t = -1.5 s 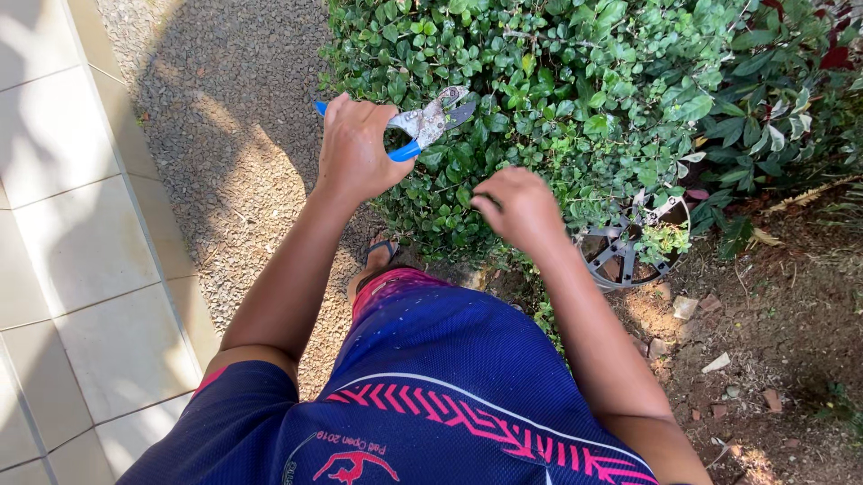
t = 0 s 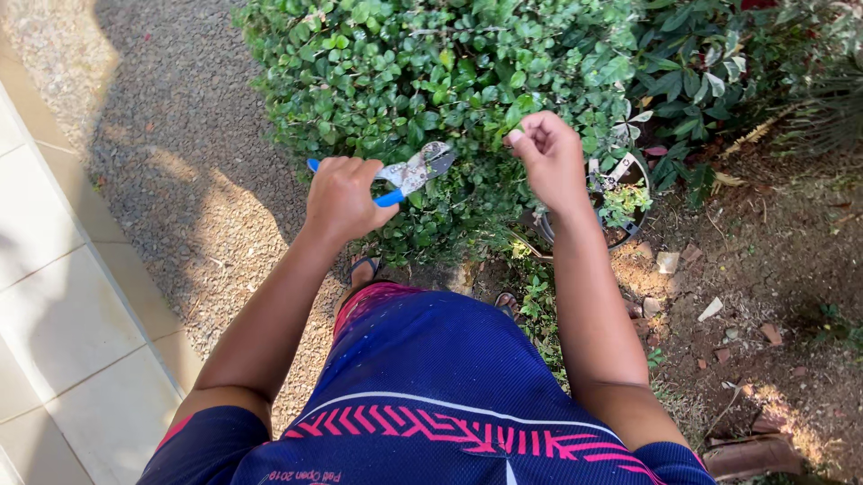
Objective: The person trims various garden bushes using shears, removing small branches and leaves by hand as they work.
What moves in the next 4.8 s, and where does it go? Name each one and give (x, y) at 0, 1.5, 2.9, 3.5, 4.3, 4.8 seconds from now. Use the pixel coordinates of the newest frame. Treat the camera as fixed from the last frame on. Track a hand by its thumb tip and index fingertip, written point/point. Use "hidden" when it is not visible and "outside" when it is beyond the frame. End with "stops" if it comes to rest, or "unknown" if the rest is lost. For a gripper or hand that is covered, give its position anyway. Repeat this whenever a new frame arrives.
blue-handled pruning shears: (402, 176) (504, 155) (509, 159) (499, 138) (502, 134) (514, 129)
left hand: (393, 204)/(378, 175) (483, 176)/(487, 139) (499, 180)/(487, 159) (481, 159)/(482, 127) (484, 158)/(486, 124) (497, 127)/(494, 117)
right hand: (514, 134)/(519, 134) (557, 164)/(573, 154) (554, 170)/(556, 176) (574, 152)/(586, 135) (562, 121)/(565, 110) (551, 112)/(555, 110)

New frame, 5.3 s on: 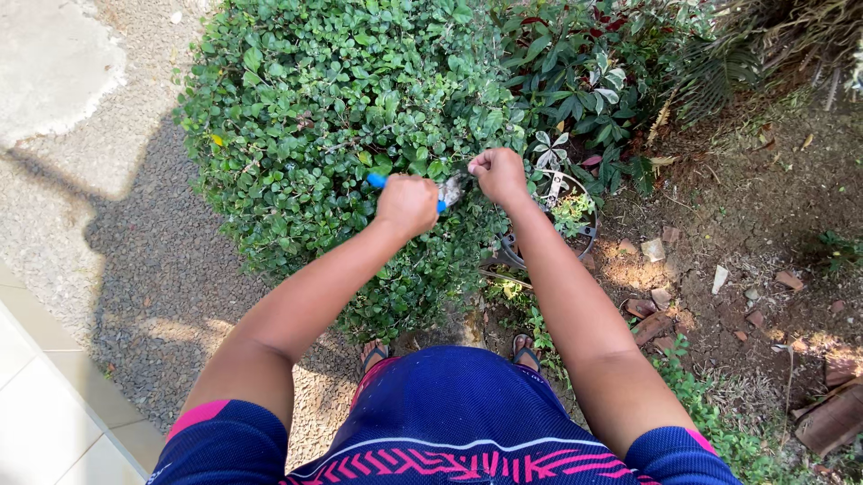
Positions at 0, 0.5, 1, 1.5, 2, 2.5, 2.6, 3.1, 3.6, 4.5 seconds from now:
blue-handled pruning shears: (440, 194) (425, 191) (419, 193) (431, 188) (440, 178) (437, 169) (440, 168) (452, 177) (443, 183) (422, 184)
left hand: (427, 199)/(420, 192) (420, 213)/(407, 189) (412, 210)/(401, 186) (420, 200)/(413, 184) (443, 182)/(436, 174) (455, 181)/(444, 169) (456, 180)/(445, 170) (439, 183)/(435, 184) (430, 193)/(425, 185) (409, 204)/(403, 180)
right hand: (470, 169)/(473, 168) (488, 164)/(486, 161) (489, 169)/(495, 156) (482, 162)/(488, 167) (491, 159)/(493, 158) (494, 164)/(494, 165) (492, 163)/(493, 165) (493, 167)/(493, 170) (487, 181)/(487, 185) (513, 184)/(512, 176)

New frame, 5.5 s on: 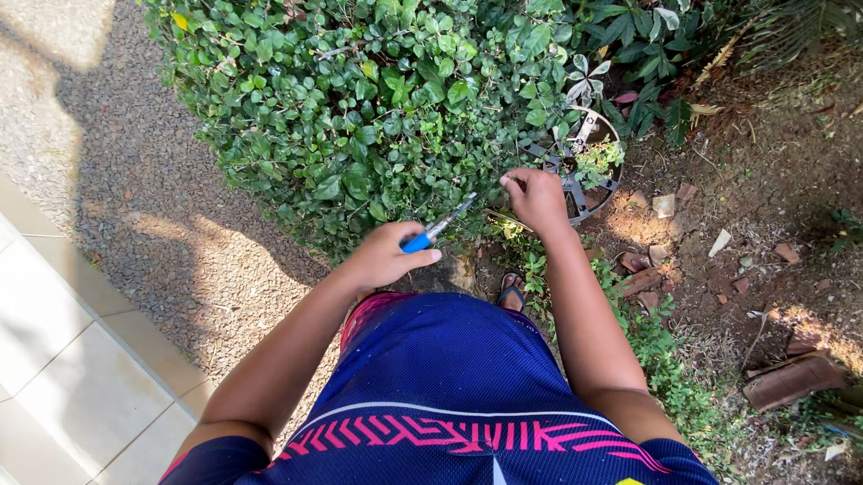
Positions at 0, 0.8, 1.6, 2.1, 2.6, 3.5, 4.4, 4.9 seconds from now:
blue-handled pruning shears: (431, 232) (472, 208) (476, 200) (401, 159) (326, 185) (373, 194) (377, 155) (394, 138)
left hand: (433, 253)/(421, 240) (475, 214)/(486, 224) (478, 216)/(482, 223) (416, 197)/(420, 172) (341, 214)/(312, 179) (365, 222)/(354, 183) (366, 183)/(359, 143) (375, 150)/(373, 132)
right hand: (502, 181)/(506, 179) (520, 167)/(521, 169) (527, 162)/(520, 168) (538, 136)/(529, 142) (459, 190)/(463, 166) (452, 184)/(453, 177) (452, 100)/(455, 96) (440, 111)/(442, 106)

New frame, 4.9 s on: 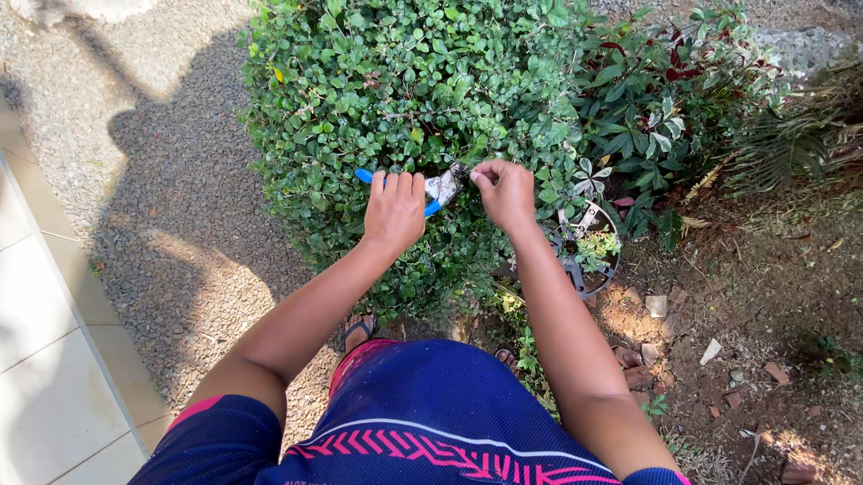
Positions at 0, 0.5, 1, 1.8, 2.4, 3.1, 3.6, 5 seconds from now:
blue-handled pruning shears: (431, 190) (419, 202) (377, 214) (271, 173) (280, 240) (223, 219) (250, 92) (309, 72)
left hand: (414, 197)/(415, 182) (410, 213)/(398, 204) (370, 231)/(357, 218) (261, 194)/(253, 160) (268, 259)/(265, 226) (216, 241)/(203, 202) (236, 107)/(235, 65) (296, 66)/(292, 49)
right hand: (473, 175)/(476, 172) (465, 174)/(468, 173) (469, 180)/(468, 183) (424, 226)/(421, 218) (375, 340)/(386, 328) (298, 324)/(309, 311) (311, 132)/(329, 113) (334, 99)/(339, 104)

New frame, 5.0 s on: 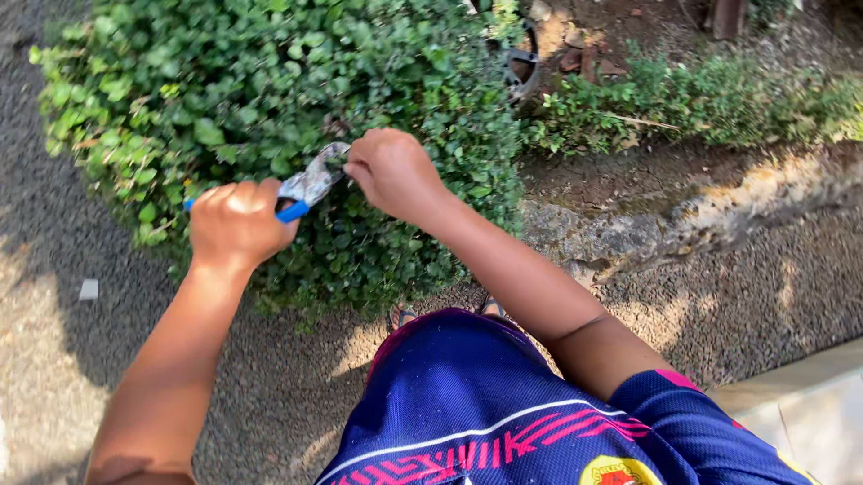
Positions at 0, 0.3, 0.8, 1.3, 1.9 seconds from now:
blue-handled pruning shears: (302, 189) (411, 170) (743, 155) outside outside
small green leafy sprig: hidden (481, 161) (806, 175) outside outside
left hand: (288, 200)/(272, 196) (400, 193)/(388, 161) (730, 174)/(730, 140) outside outside
right hand: (353, 169)/(363, 164) (495, 165)/(498, 167) (819, 179)/(812, 182) outside outside

